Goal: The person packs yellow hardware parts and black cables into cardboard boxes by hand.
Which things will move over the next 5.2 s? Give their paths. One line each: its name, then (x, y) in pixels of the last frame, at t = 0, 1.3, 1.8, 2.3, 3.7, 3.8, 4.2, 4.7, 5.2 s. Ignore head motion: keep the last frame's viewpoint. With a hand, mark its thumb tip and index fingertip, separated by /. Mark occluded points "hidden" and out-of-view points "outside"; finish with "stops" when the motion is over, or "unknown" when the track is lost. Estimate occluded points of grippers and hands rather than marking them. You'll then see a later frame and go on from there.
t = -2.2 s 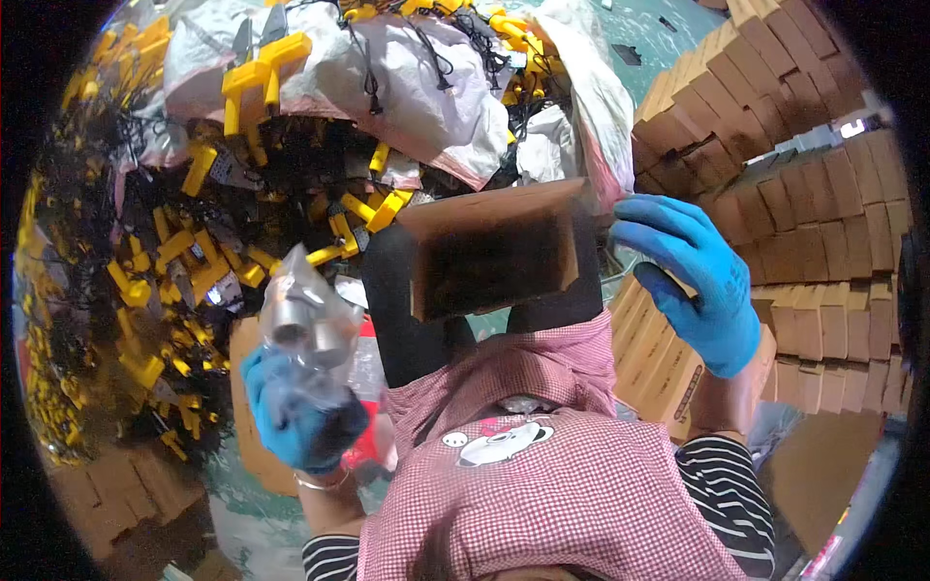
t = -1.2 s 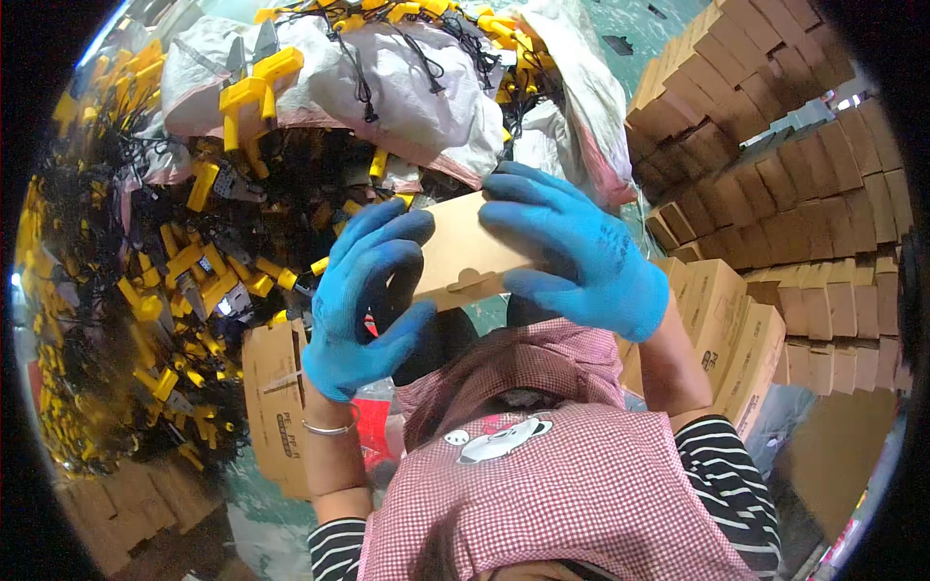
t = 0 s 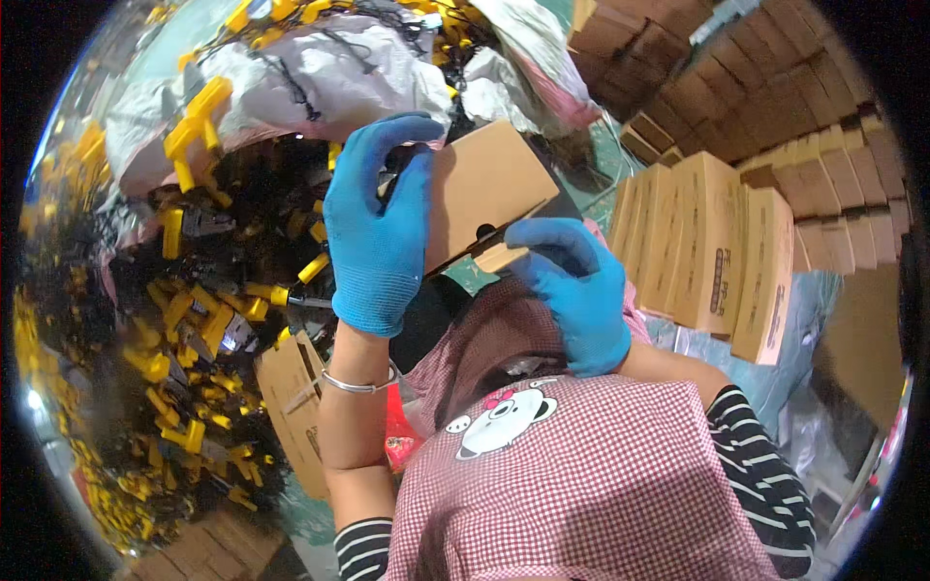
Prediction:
brown cardboard box: (482, 193) (492, 196) (516, 243) (745, 239) (749, 229) stops
brown PE PP-R cardboard box: (294, 411) (294, 411) (294, 411) (294, 411) outside (390, 22) (421, 194) (464, 239) (473, 270)
left hand: (427, 156)/(428, 135) (434, 164)/(447, 140) (515, 283)/(533, 226) (581, 296)/(618, 278) (329, 203)/(221, 126) (221, 127)/(104, 109) (355, 179)/(318, 138) (440, 251)/(395, 189) (476, 309)/(447, 249)
right hand: (510, 266)/(510, 230) (518, 234)/(515, 230) (539, 227)/(508, 238) (774, 269)/(778, 241) (490, 31)/outside (465, 86)/(436, 24) (521, 159)/(434, 98) (493, 212)/(471, 159) (500, 231)/(471, 196)

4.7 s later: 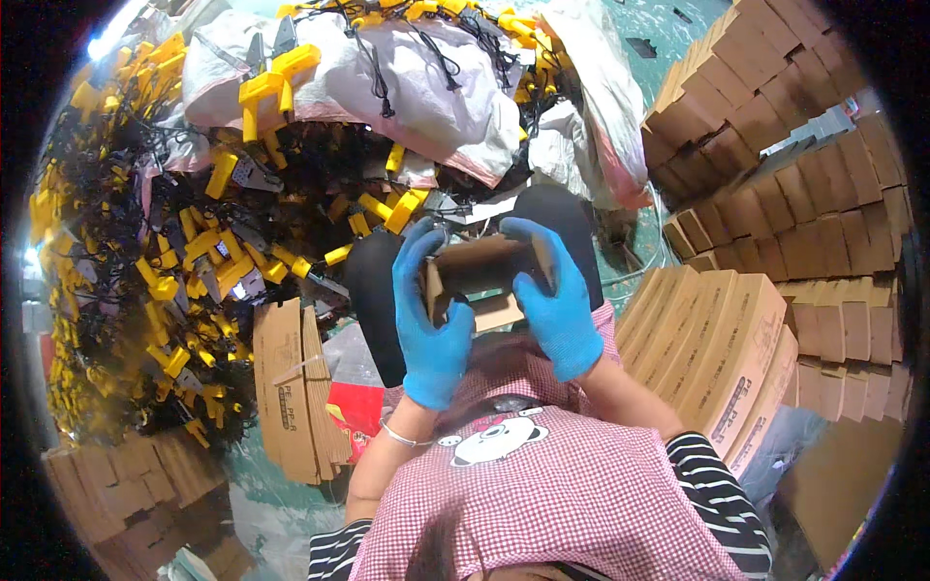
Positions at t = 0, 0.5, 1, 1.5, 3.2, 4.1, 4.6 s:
brown PE PP-R cardboard box: (487, 280) (484, 310) (373, 283) (423, 325) (389, 351) (413, 352) (411, 343)
crumpled white woven sack: (596, 109) (596, 109) (596, 109) (596, 109) (609, 125) (593, 129) (701, 107)
left hand: (459, 298)/(437, 232) (474, 354)/(466, 298) (295, 336)/(285, 312) (358, 355)/(294, 289) (401, 351)/(341, 300) (411, 305)/(378, 272) (418, 306)/(389, 270)
right hand: (518, 277)/(513, 223) (517, 299)/(502, 258) (532, 282)/(512, 239) (526, 277)/(525, 269) (615, 70)/(626, 59) (596, 112)/(605, 107) outside

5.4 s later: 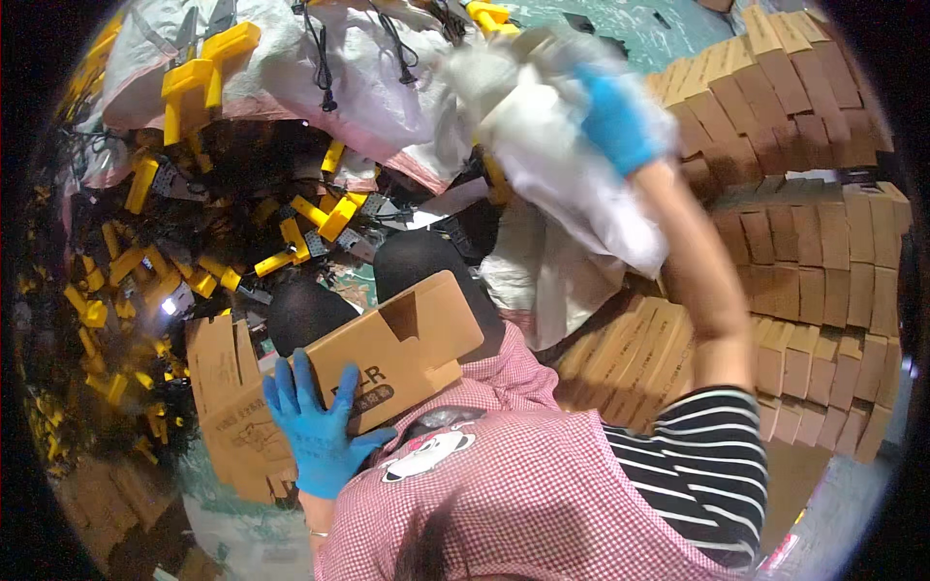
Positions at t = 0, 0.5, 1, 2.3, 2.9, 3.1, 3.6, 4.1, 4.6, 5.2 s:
brown PE PP-R cardboard box: (363, 370) (361, 355) (324, 332) (357, 343) (406, 365) (398, 367) (374, 387) stops
crumpled white woven sack: (567, 167) (665, 146) (610, 147) stops
white woven sack with pink hem: (298, 80) (298, 80) (298, 80) (298, 80) (312, 73) (273, 68) (248, 128) (300, 227) (232, 169) (197, 477)
left hand: (392, 423)/(350, 366) (393, 412)/(346, 361) (362, 393)/(320, 336) (407, 400)/(371, 338) (149, 104)/(104, 133) (86, 109)/(90, 107) (236, 380)/(240, 366) (155, 419)/(196, 382) (66, 311)/(79, 271) outside
right hand: (560, 100)/(558, 75) (628, 114)/(626, 114) (475, 229)/(466, 210) (456, 310)/(442, 270) (576, 295)/(563, 278) (587, 285)/(572, 265) (325, 105)/(351, 87) (298, 174)/(302, 138) (217, 455)/(124, 429) (487, 199)/(485, 169)

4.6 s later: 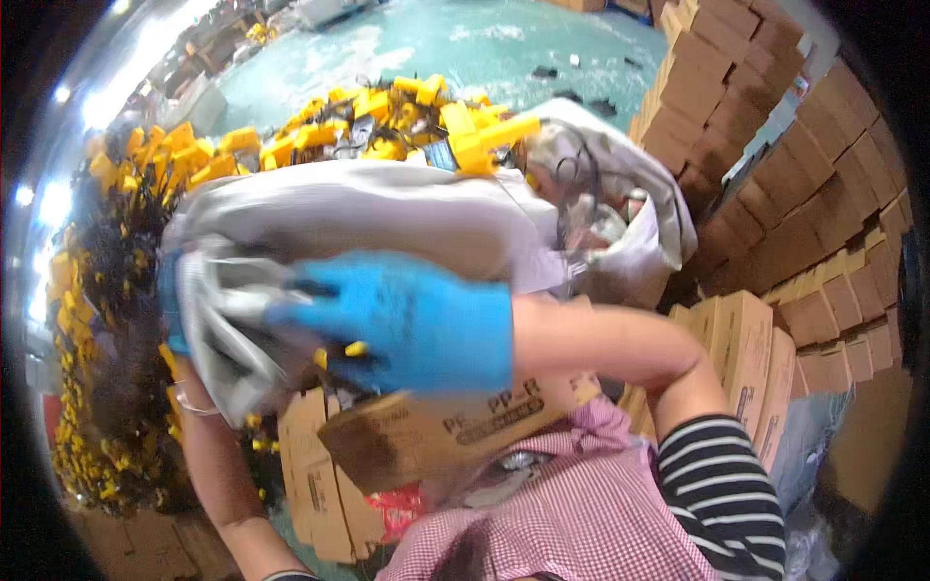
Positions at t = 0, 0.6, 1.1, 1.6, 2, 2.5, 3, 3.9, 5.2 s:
brown PE PP-R cardboard box: (458, 424) (458, 424) (458, 424) (472, 377) (459, 375) (491, 350) (485, 369) (497, 298) (470, 329)
white woven sack with pink hem: (341, 240) (263, 522) outside stops
yellow pipe welder with black cable: hidden hidden hidden (664, 225) (652, 326) (577, 300) (566, 319) (560, 261) (501, 332)
left hand: (190, 313)/(206, 292) outside outside (478, 427)/(461, 358) (469, 412)/(466, 361) (516, 392)/(508, 319) (507, 406)/(522, 323) (492, 328)/(483, 237) (499, 347)/(493, 304)
right hand: (335, 365)/(280, 313) (534, 272)/(528, 249) (513, 325)/(504, 315) (722, 268)/(729, 231) (725, 285)/(718, 283) (604, 299)/(606, 279) (579, 327)/(575, 297) (705, 246)/(685, 240) (496, 339)/(501, 330)

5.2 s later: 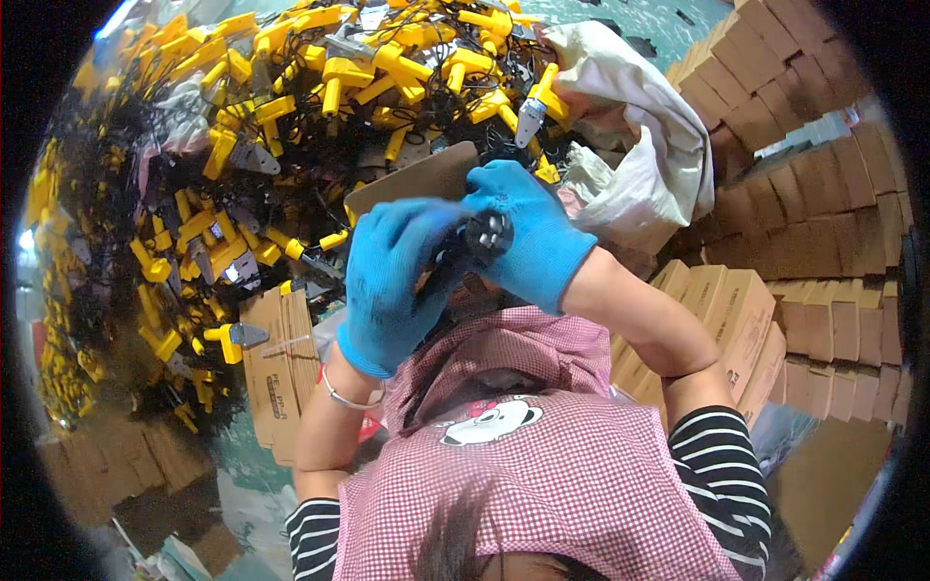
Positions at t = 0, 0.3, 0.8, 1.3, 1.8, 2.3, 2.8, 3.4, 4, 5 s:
brown PE PP-R cardboard box: (443, 232) (443, 233) (479, 215) (469, 238) (460, 225) (443, 227) (459, 245) (464, 238) (491, 248) (513, 254)
yellow pipe welder with black cable: (472, 240) (467, 223) (441, 246) (418, 265) hidden hidden hidden hidden hidden hidden
clear bag of metal sockets: hidden hidden hidden (355, 340) (376, 289) hidden hidden hidden hidden hidden
left hand: (465, 258)/(462, 203) (434, 224)/(444, 191) (376, 347)/(386, 348) (401, 331)/(400, 327) (380, 315)/(348, 285) (418, 242)/(374, 201) (404, 290)/(395, 235) (418, 288)/(410, 267) (434, 272)/(450, 220) (443, 287)/(482, 244)
right hand: (468, 247)/(475, 237) (489, 244)/(488, 167) (508, 276)/(484, 236) (493, 289)/(471, 250) (495, 283)/(504, 257) (504, 231)/(496, 164) (488, 270)/(456, 219) (491, 267)/(462, 219) (491, 340)/(475, 324) (483, 318)/(499, 320)

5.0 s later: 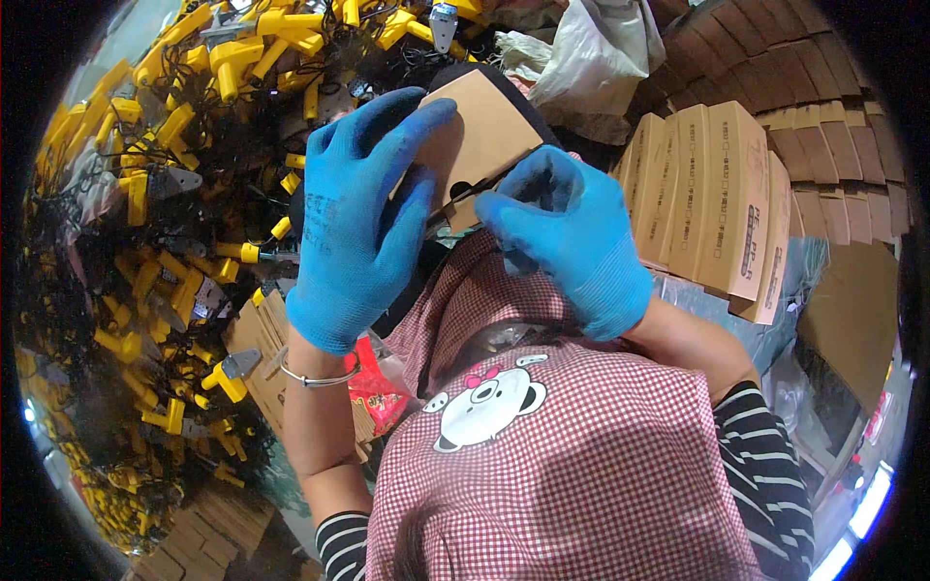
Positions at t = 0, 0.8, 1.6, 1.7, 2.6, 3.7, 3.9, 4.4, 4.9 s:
brown PE PP-R cardboard box: (480, 142) (478, 141) (448, 153) (452, 156) (821, 206) (721, 179) stops
left hand: (415, 182)/(444, 107) (407, 183)/(449, 116) (439, 214)/(443, 137) (440, 219)/(449, 148) (628, 285)/(675, 296) (361, 258)/(334, 239) (310, 330)/(283, 331) (356, 385)/(323, 378) (347, 383)/(310, 395)
right hand: (480, 200)/(500, 198) (490, 175)/(497, 178) (510, 188)/(491, 147) (508, 198)/(493, 166) (828, 275)/(823, 242) (816, 166)/(819, 158) (741, 82)/(739, 63) (542, 78)/(504, 42) (453, 143)/(400, 110)

